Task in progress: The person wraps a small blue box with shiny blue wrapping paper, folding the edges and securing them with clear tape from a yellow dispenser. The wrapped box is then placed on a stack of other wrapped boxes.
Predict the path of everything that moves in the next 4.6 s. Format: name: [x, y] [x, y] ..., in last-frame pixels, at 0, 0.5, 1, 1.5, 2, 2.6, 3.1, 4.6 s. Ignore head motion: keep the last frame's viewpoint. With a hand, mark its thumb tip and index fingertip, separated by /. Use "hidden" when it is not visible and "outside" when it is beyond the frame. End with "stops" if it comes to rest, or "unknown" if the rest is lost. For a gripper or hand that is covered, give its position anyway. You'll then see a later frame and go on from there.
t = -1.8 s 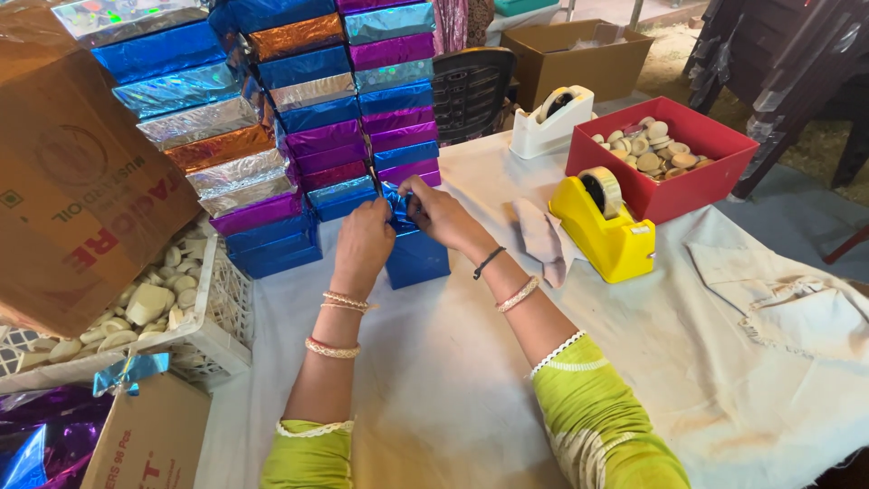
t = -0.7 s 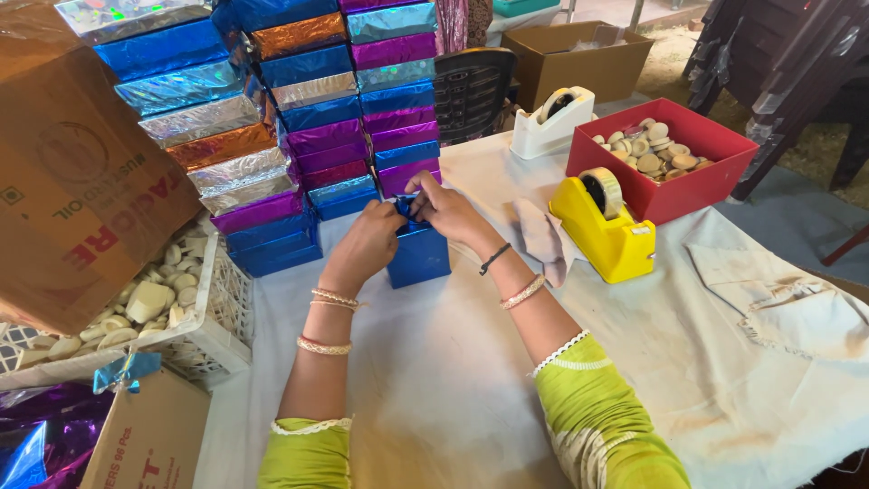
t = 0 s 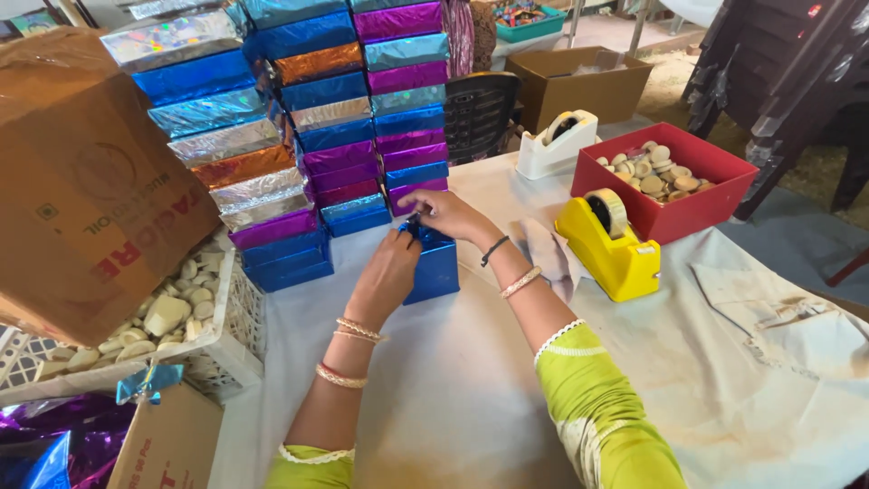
left hand: [406, 262]/[415, 257] [406, 260]/[415, 255] [404, 259]/[414, 254] [406, 257]/[415, 250] [405, 257]/[417, 246] [406, 257]/[415, 248] [405, 257]/[414, 244] [407, 231]/[395, 217]
right hand: [420, 214]/[403, 199] [418, 218]/[402, 206] [402, 208]/[409, 202] [404, 203]/[415, 196] [430, 204]/[434, 194] [430, 227]/[431, 203] [423, 191]/[431, 186] [424, 222]/[424, 209]

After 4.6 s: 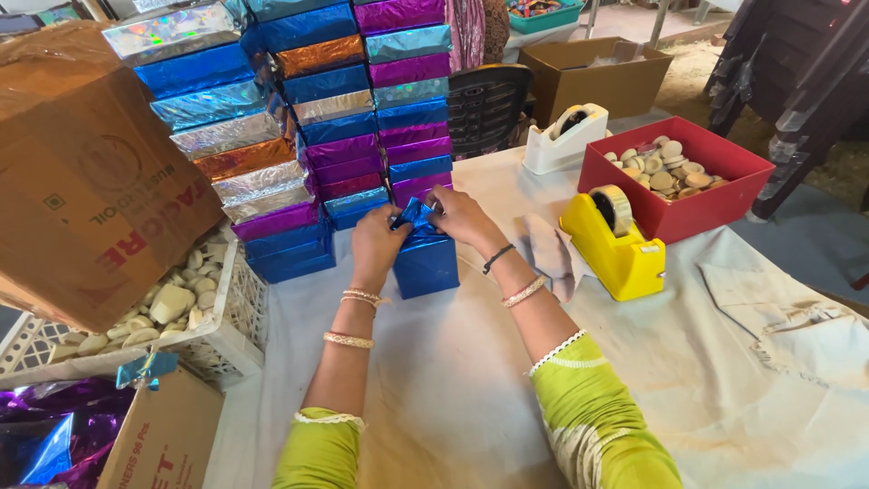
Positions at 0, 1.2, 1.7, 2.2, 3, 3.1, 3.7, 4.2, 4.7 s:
left hand: [411, 226]/[400, 212] [403, 222]/[395, 209] [403, 213]/[398, 210] [402, 215]/[400, 206] [396, 219]/[399, 210] [400, 214]/[399, 209] [407, 224]/[401, 220] [408, 228]/[401, 222] [405, 239]/[405, 231]
right hand: [429, 218]/[429, 204] [436, 211]/[430, 200] [416, 221]/[427, 201] [426, 215]/[424, 201] [417, 221]/[420, 209] [418, 220]/[421, 211] [429, 222]/[423, 216] [422, 225]/[421, 217] [429, 236]/[425, 229]

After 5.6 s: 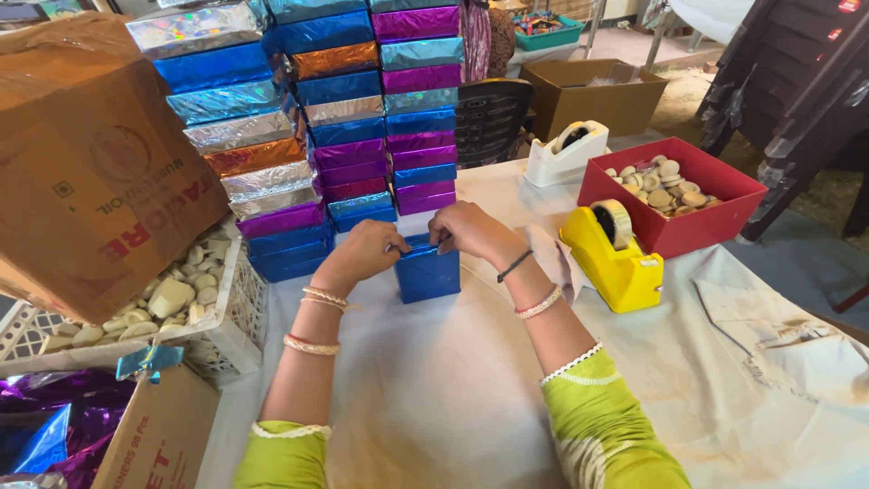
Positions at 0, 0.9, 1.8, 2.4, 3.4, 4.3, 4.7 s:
strip of clear tape: hidden hidden hidden [660, 233] [663, 238] [668, 267] [671, 285]
left hand: [392, 252]/[405, 251] [419, 261]/[431, 242] [430, 271]/[438, 236] stops
right hand: [442, 252]/[436, 242] [451, 230]/[452, 214] [608, 228]/[609, 216] [673, 241]/[682, 242] [678, 238]/[678, 239] [680, 267]/[677, 267] [673, 273]/[675, 275]

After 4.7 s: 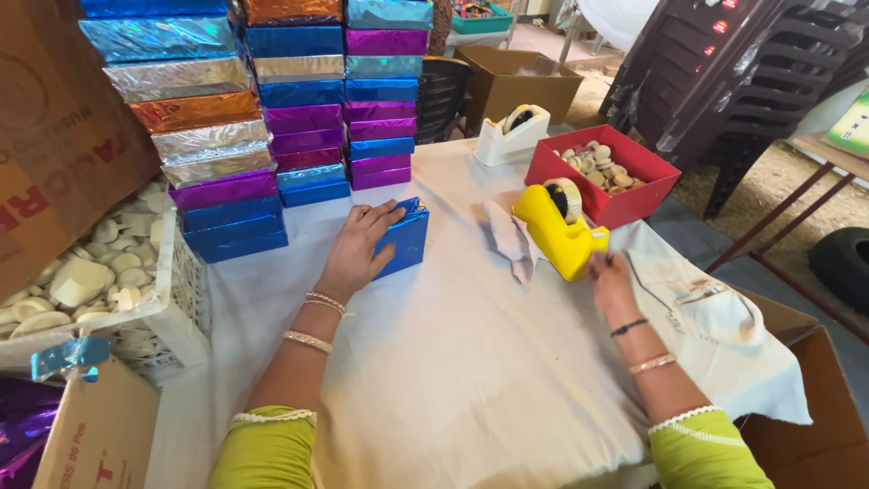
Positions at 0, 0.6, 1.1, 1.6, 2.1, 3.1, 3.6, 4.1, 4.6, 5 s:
strip of clear tape: [593, 262] [491, 216] [408, 205] [411, 204] [410, 210] hidden hidden hidden hidden hidden
left hand: [391, 248]/[401, 210] [393, 250]/[402, 212] [393, 251]/[399, 215] [393, 251]/[396, 219] [391, 247]/[390, 219] [380, 243]/[383, 221] stops
right hand: [595, 252]/[596, 254] [492, 223]/[495, 214] [410, 199]/[415, 201] [409, 212]/[417, 198] [417, 212]/[421, 205] [596, 199]/[599, 192] [603, 217]/[606, 218] [596, 219]/[599, 221] [608, 215]/[607, 217] [611, 223]/[618, 221]

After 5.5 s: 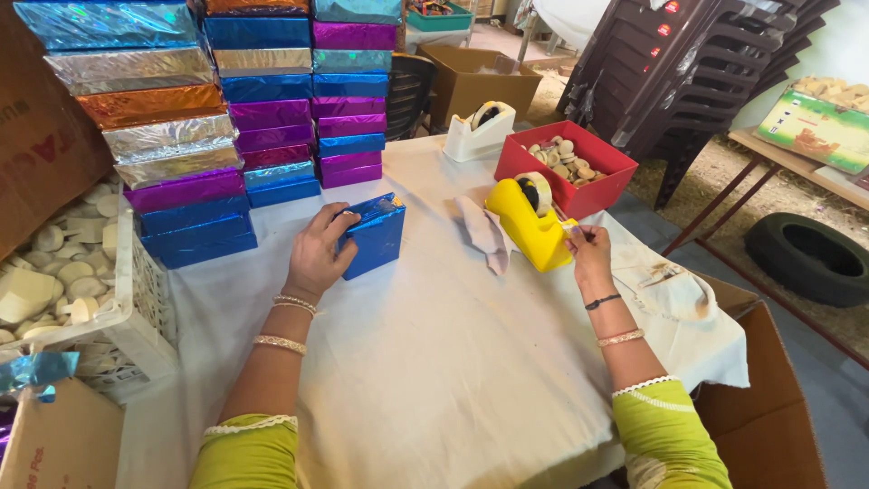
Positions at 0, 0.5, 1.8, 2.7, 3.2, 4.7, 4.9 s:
strip of clear tape: [568, 220] [566, 228] [363, 210] [372, 204] [369, 207] stops
right hand: [575, 227]/[580, 227] [574, 232]/[575, 235] [365, 207]/[368, 205] [367, 215]/[373, 197] [367, 199]/[370, 199] [368, 211]/[372, 210] [370, 216]/[370, 204]

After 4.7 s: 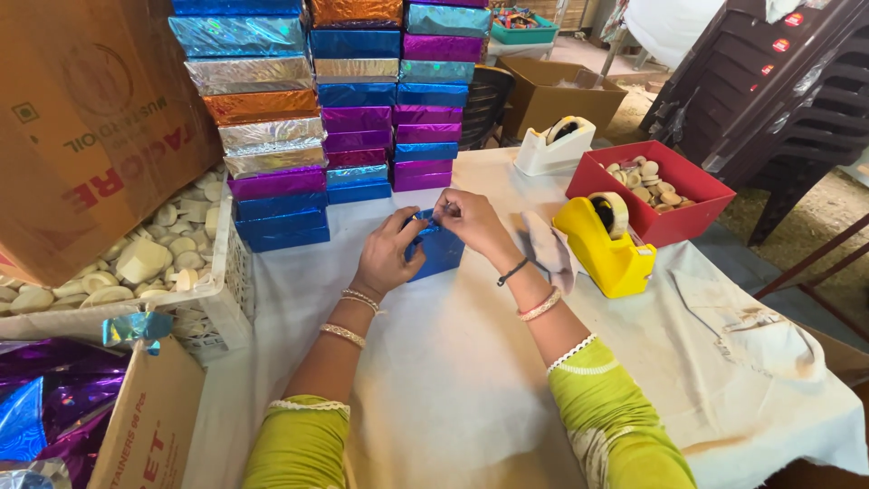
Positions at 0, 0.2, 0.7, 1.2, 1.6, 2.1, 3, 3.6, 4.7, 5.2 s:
small box wrapped in blue foil: [439, 247] [438, 245] [440, 243] [434, 217] [419, 226] [427, 226] [434, 226] [422, 213] outside outside
left hand: [416, 248]/[424, 224] [416, 249]/[424, 224] [418, 248]/[425, 223] [421, 242]/[422, 221] [448, 268]/[448, 241] [404, 217]/[399, 193] [415, 265]/[425, 221] [386, 240]/[394, 209] [391, 259]/[389, 242] [393, 260]/[391, 246]
right hand: [434, 214]/[439, 214] [437, 219]/[438, 208] [449, 218]/[445, 205] [472, 186]/[476, 203] [444, 214]/[441, 211] [460, 205]/[452, 198] [466, 208]/[454, 209] [441, 220]/[446, 186] outside outside

